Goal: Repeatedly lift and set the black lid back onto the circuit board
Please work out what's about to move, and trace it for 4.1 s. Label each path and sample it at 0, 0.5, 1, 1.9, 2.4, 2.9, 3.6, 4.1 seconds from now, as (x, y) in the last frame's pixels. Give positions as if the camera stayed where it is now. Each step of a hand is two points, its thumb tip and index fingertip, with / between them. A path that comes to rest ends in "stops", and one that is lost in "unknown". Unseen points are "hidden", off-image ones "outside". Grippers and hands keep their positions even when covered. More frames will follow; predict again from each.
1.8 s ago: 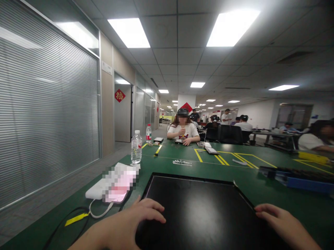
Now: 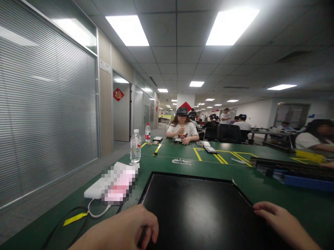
left hand: outside/(152, 249) (145, 206)/(150, 198) (136, 206)/(149, 201) (135, 206)/(149, 198) (137, 204)/(150, 198) (145, 199)/(148, 196) (149, 191)/(144, 185) (154, 189)/(153, 185)
right hand: (256, 208)/(253, 210) (256, 208)/(252, 210) (256, 209)/(251, 210) (256, 208)/(251, 210) (262, 211)/(256, 209) (263, 213)/(256, 210) stops

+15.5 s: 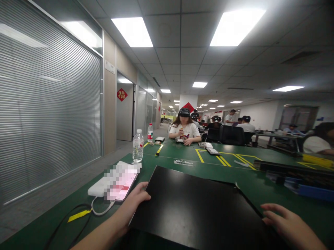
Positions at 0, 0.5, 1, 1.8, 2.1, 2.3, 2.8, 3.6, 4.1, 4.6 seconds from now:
flat black rectangular lid panel: (197, 205) (197, 205) (197, 206) (198, 205) (198, 205) (199, 204) (198, 209) (198, 213) stops
left hand: (151, 195)/(152, 184) (153, 195)/(153, 184) (153, 196)/(154, 185) (155, 184)/(156, 182) (154, 184)/(155, 178) (155, 184)/(156, 177) (150, 197)/(153, 189) (146, 207)/(150, 199) (147, 207)/(150, 201) (153, 229)/(163, 205)
right hand: (263, 208)/(261, 209) (263, 213)/(258, 211) (263, 215)/(259, 213) (265, 216)/(260, 215) stops

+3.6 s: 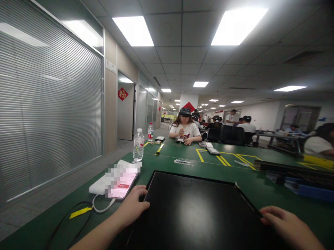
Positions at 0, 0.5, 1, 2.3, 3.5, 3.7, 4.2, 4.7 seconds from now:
left hand: (146, 205)/(150, 197) (148, 206)/(150, 199) (153, 227)/(163, 203) outside/(162, 234) outside/(163, 240) outside/(163, 241) (150, 215)/(157, 207) (141, 203)/(148, 206)

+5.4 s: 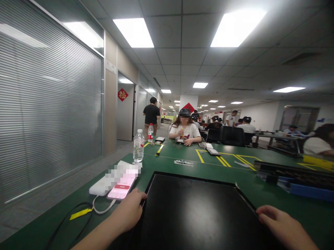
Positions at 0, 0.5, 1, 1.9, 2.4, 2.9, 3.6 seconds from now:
left hand: (136, 205)/(147, 200) (137, 204)/(144, 200) (143, 196)/(149, 188) (152, 187)/(150, 184) (152, 191)/(148, 181) (154, 197)/(156, 192) (158, 194)/(156, 192)
right hand: (259, 214)/(256, 216) (267, 221)/(264, 221) (267, 224)/(265, 222) (268, 224)/(264, 221) (268, 224)/(263, 222) (268, 224)/(262, 223) (265, 223)/(260, 220)

